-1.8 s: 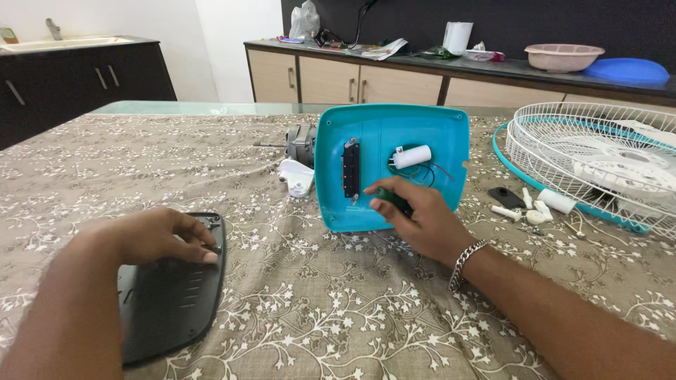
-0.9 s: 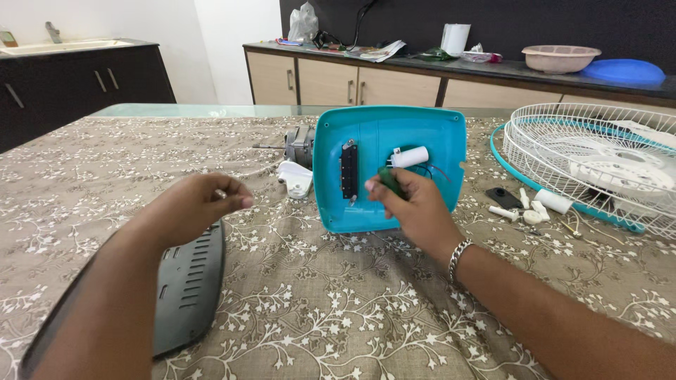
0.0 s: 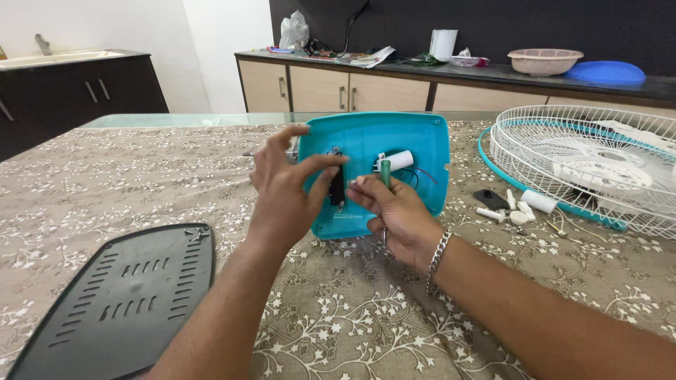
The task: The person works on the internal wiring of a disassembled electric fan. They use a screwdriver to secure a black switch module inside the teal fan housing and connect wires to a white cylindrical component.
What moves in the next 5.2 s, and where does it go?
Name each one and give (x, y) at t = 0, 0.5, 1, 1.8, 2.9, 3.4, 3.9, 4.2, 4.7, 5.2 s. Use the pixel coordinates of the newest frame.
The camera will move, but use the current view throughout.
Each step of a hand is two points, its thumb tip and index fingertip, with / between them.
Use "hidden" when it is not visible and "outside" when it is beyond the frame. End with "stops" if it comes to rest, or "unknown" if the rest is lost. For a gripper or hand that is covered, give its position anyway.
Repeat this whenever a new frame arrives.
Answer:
teal fan base housing: (373, 175) (376, 172) (372, 167) (372, 169) (381, 146) (371, 141) (376, 149) (377, 155) (381, 157) (383, 158)
green-handled screwdriver: (384, 182) (352, 220) (344, 245) (355, 242) (397, 166) (381, 174) (389, 189) (386, 196) (380, 189) (388, 191)
thin colored wires: (415, 177) (415, 177) (415, 177) (415, 177) (418, 146) (404, 139) (406, 152) (406, 160) (407, 165) (406, 168)
left hand: (330, 178)/(336, 163) (324, 186)/(318, 154) (327, 181)/(315, 155) (332, 176)/(320, 165) (347, 162)/(334, 161) (339, 165)/(334, 161) (342, 169)/(335, 164) (341, 173)/(334, 166) (344, 175)/(337, 169) (336, 170)/(339, 170)
right hand: (365, 179)/(359, 183) (333, 238)/(334, 230) (335, 262)/(340, 246) (352, 257)/(350, 241) (375, 169)/(374, 168) (360, 178)/(361, 167) (359, 192)/(361, 182) (360, 196)/(358, 188) (353, 197)/(357, 188) (361, 191)/(356, 188)

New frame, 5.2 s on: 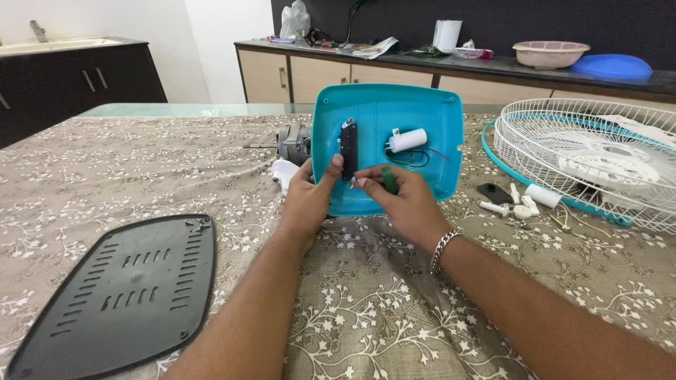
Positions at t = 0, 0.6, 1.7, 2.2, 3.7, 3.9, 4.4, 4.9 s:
green-handled screwdriver: (391, 182) (383, 182) (377, 188) stops
thin colored wires: (413, 157) (417, 162) (414, 149) stops

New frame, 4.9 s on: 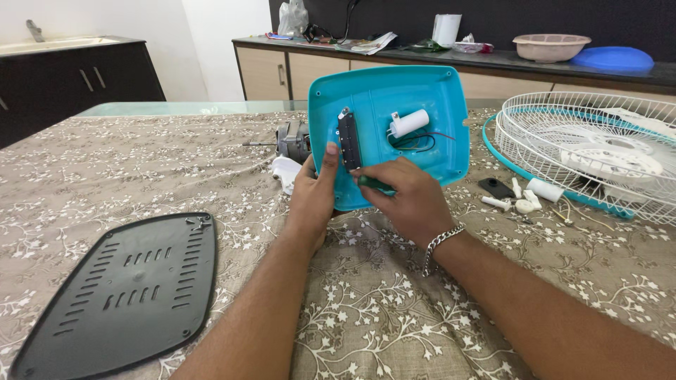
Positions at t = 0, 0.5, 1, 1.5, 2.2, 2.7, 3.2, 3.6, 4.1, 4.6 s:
teal fan base housing: (388, 136) (388, 136) (383, 136) (398, 134) (391, 129) (389, 129) (391, 131) (386, 129) (377, 122) (383, 128)
green-handled screwdriver: (376, 184) (376, 184) (409, 162) (407, 149) (406, 159) (392, 159) (367, 161) (366, 159) (357, 161) (371, 162)
small metal screw: hidden hidden (353, 176) (360, 163) (360, 162) (359, 161) (357, 160) (356, 159) (348, 156) (353, 160)
thin colored wires: (417, 141) (418, 142) hidden hidden (423, 138) (423, 133) (421, 141) (415, 136) (406, 128) (418, 131)
left hand: (331, 146)/(342, 150) (329, 147)/(341, 151) (321, 147)/(334, 150) (351, 164)/(340, 151) (351, 165)/(347, 152) (352, 165)/(346, 152) (352, 166)/(349, 152) (348, 164)/(346, 150) (341, 160)/(339, 150) (345, 164)/(343, 150)
right hand: (360, 190)/(358, 172) (359, 189)/(355, 173) (416, 133)/(399, 147) (397, 153)/(399, 147) (392, 163)/(394, 157) (373, 169)/(383, 144) (364, 170)/(361, 139) (372, 172)/(364, 149) (359, 177)/(353, 145) (376, 172)/(368, 139)

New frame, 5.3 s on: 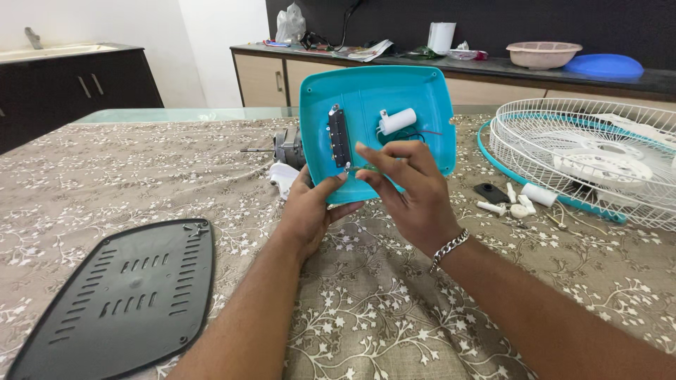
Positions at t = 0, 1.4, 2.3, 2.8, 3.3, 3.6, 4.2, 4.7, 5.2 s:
teal fan base housing: (377, 133) (382, 137) (380, 137) (381, 137) (380, 137) (379, 138) (369, 134) (369, 144) (382, 159)
small metal screw: (348, 166) (353, 171) (354, 167) (354, 167) (353, 167) (353, 169) (346, 168) (341, 177) (345, 190)
thin colored wires: (408, 135) (410, 148) (411, 145) (411, 145) (409, 143) (419, 143) (400, 137) (399, 151) (407, 171)
left hand: (343, 175)/(337, 156) (342, 177)/(338, 157) (345, 176)/(338, 158) (346, 176)/(337, 157) (347, 175)/(338, 159) (346, 175)/(337, 159) (338, 175)/(335, 162) (335, 181)/(326, 161) (340, 193)/(334, 167)
right hand: (365, 181)/(360, 145) (371, 184)/(373, 154) (378, 174)/(381, 151) (377, 177)/(376, 159) (379, 171)/(381, 155) (384, 172)/(381, 132) (368, 179)/(363, 158) (437, 140)/(426, 136) (398, 180)/(435, 152)

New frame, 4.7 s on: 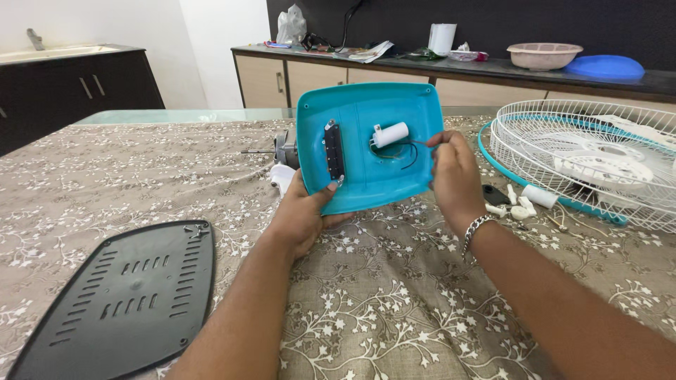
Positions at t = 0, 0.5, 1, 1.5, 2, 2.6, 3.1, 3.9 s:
teal fan base housing: (369, 147) (382, 162) (383, 162) (380, 163) (359, 162) stops
small metal screw: (341, 179) (346, 192) (348, 192) (343, 194) hidden hidden hidden hidden
thin colored wires: (399, 153) (407, 173) (405, 172) (399, 180) (396, 183) (374, 168) (375, 174) (371, 177)
left hand: (335, 183)/(326, 163) (340, 195)/(335, 170) (336, 175)/(337, 170) (324, 176)/(303, 163) (382, 196)/(393, 170) (368, 172)/(360, 167) (364, 175)/(352, 174) (361, 180)/(358, 173)
right hand: (437, 142)/(426, 138) (398, 182)/(435, 154) (405, 173)/(420, 166) (400, 188)/(401, 186) (396, 193)/(407, 182) (445, 190)/(448, 173) (385, 180)/(385, 166) (383, 182)/(379, 175)

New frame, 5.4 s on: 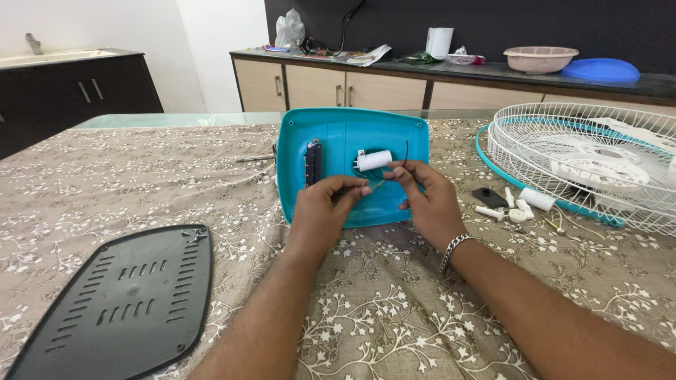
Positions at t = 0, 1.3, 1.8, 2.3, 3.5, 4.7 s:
right hand: (399, 170)/(389, 168) (403, 167)/(395, 167) (400, 170)/(396, 172) (404, 169)/(400, 174) (381, 188)/(376, 185) (381, 189)/(374, 193)

